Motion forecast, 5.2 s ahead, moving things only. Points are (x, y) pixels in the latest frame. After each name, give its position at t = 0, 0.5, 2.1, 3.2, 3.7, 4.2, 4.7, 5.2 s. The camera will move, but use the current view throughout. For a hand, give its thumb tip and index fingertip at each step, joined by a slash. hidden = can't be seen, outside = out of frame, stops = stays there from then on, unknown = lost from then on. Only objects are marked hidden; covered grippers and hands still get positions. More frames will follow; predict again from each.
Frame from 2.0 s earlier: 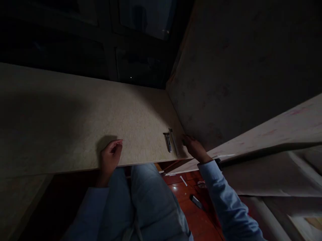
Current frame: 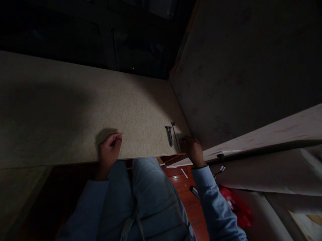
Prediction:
razor cartridge in clear plastic case: (181, 141) (181, 141) (142, 129) (85, 133) (84, 130) (80, 131) stops
left hand: (120, 137)/(122, 135) (121, 137)/(121, 135) (121, 139)/(126, 137) (125, 142)/(133, 134) (127, 144)/(133, 142) (129, 150)/(132, 145) (129, 146)/(132, 143) (169, 138)/(165, 132)
right hand: (183, 141)/(182, 138) (182, 142)/(180, 144) (143, 133)/(145, 127) (76, 140)/(84, 128) (90, 138)/(81, 126) (103, 141)/(99, 131) (175, 136)/(175, 130) (176, 137)/(178, 138)

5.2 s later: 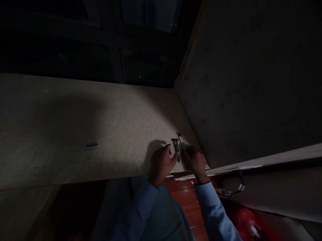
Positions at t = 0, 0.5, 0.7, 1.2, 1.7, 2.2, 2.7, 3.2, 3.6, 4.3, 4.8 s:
silver and black razor handle: (178, 150) (175, 148) (149, 150) (62, 160) (66, 159) (68, 157) (67, 157) (61, 158) (61, 161) stops
white toothbrush with dark bristles: (182, 146) (182, 149) (180, 150) (138, 156) (102, 151) (93, 153) (89, 156) stops
black razor head with teal strip: (175, 139) (179, 141) (154, 140) (68, 147) (75, 146) (77, 145) (75, 145) (71, 145) stops
left hand: (176, 152)/(171, 145) (172, 153)/(173, 147) (146, 155)/(147, 149) (58, 165)/(64, 161) (60, 163)/(64, 157) (62, 162)/(65, 155) (60, 161)/(63, 156) (52, 168)/(57, 163) (136, 152)/(141, 150) (138, 154)/(142, 153) (137, 156)/(141, 154)
right hand: (184, 151)/(186, 151) (183, 151)/(185, 152) (183, 154)/(184, 154) (140, 160)/(141, 161) (99, 156)/(104, 158) (84, 155)/(94, 156) (86, 163)/(91, 166) (148, 160)/(147, 162) (171, 152)/(169, 153) (168, 154)/(167, 155) (168, 155)/(168, 155)

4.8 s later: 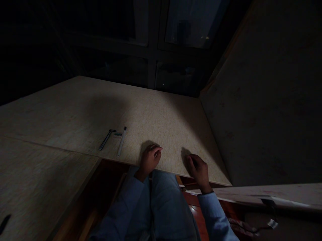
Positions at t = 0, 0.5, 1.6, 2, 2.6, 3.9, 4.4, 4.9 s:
silver and black razor handle: (106, 140) (106, 140) (106, 140) (107, 138) (110, 135) (161, 148) (161, 154) (160, 155)
black razor head with teal strip: (113, 131) (113, 131) (113, 131) (113, 131) (116, 126) (166, 142) (169, 147) (169, 149)
left hand: (159, 151)/(163, 150) (159, 151)/(163, 150) (157, 153)/(162, 152) (114, 140)/(117, 137) (110, 139)/(109, 136) (161, 154)/(167, 146) (162, 147)/(166, 155) (163, 149)/(164, 158)
right hand: (188, 157)/(187, 158) (188, 157)/(187, 158) (188, 160)/(187, 159) (188, 161)/(188, 160) (187, 160)/(187, 159) (172, 148)/(173, 143) (170, 151)/(170, 145) (168, 152)/(169, 148)

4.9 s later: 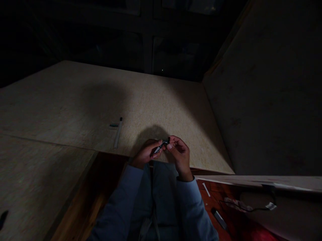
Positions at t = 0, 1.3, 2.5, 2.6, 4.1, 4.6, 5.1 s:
silver and black razor handle: (159, 147) (162, 144) (176, 139) stops
white toothbrush with dark bristles: (118, 133) (118, 133) (118, 133) (118, 133) (120, 131) (125, 130) (160, 136)
black razor head with teal strip: (169, 140) (183, 146) (192, 144) (191, 144) hidden hidden hidden
left hand: (162, 140)/(164, 150) (166, 138)/(169, 140) (175, 135)/(175, 135) (173, 135)/(174, 135) unknown
right hand: (168, 144)/(169, 139) (187, 148)/(180, 142) (198, 147)/(189, 141) (198, 147)/(188, 141) (110, 141)/(113, 137) (118, 139)/(118, 135) (151, 145)/(151, 138)

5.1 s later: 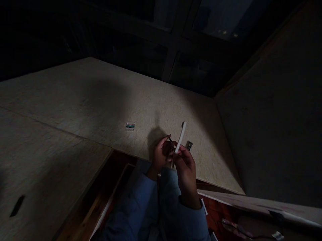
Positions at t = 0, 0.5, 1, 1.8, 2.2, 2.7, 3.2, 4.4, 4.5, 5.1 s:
white toothbrush with dark bristles: (179, 144) (188, 149) (190, 149) (183, 150) (185, 151) (183, 151) (182, 152) (183, 153) (182, 153) (188, 152)
right hand: (175, 152)/(174, 145) (185, 155)/(182, 153) (190, 153)/(186, 162) (183, 154)/(178, 161) (186, 154)/(181, 163) (183, 154)/(178, 162) (184, 155)/(178, 163) (185, 156)/(180, 164) (184, 156)/(179, 164) (188, 156)/(183, 164)

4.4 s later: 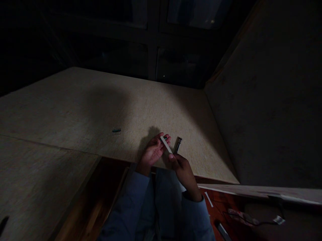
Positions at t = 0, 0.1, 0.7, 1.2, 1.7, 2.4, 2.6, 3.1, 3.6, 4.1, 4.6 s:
white toothbrush with dark bristles: (170, 151) (168, 151) (174, 150) (174, 149) (174, 149) (169, 151) (169, 151) (170, 150) (181, 149) (176, 149) (183, 149)
black razor head with teal strip: (165, 139) (164, 139) (163, 139) (162, 139) (161, 138) (164, 139) (165, 139) (164, 138) (167, 141) (170, 143) (173, 145)
left hand: (162, 141)/(163, 135) (161, 140)/(163, 134) (161, 140)/(162, 135) (160, 140)/(163, 133) (159, 139)/(161, 133) (161, 141)/(162, 135) (161, 141)/(162, 134) (161, 141)/(161, 134) (171, 153)/(172, 140) (170, 151)/(170, 140) (166, 143)/(171, 141)
right hand: (171, 154)/(168, 163) (170, 154)/(167, 163) (174, 153)/(172, 162) (174, 153)/(173, 162) (174, 153)/(173, 160) (168, 155)/(166, 161) (170, 155)/(168, 161) (170, 155)/(168, 162) (173, 153)/(174, 148) (170, 151)/(169, 148) (173, 150)/(173, 148)

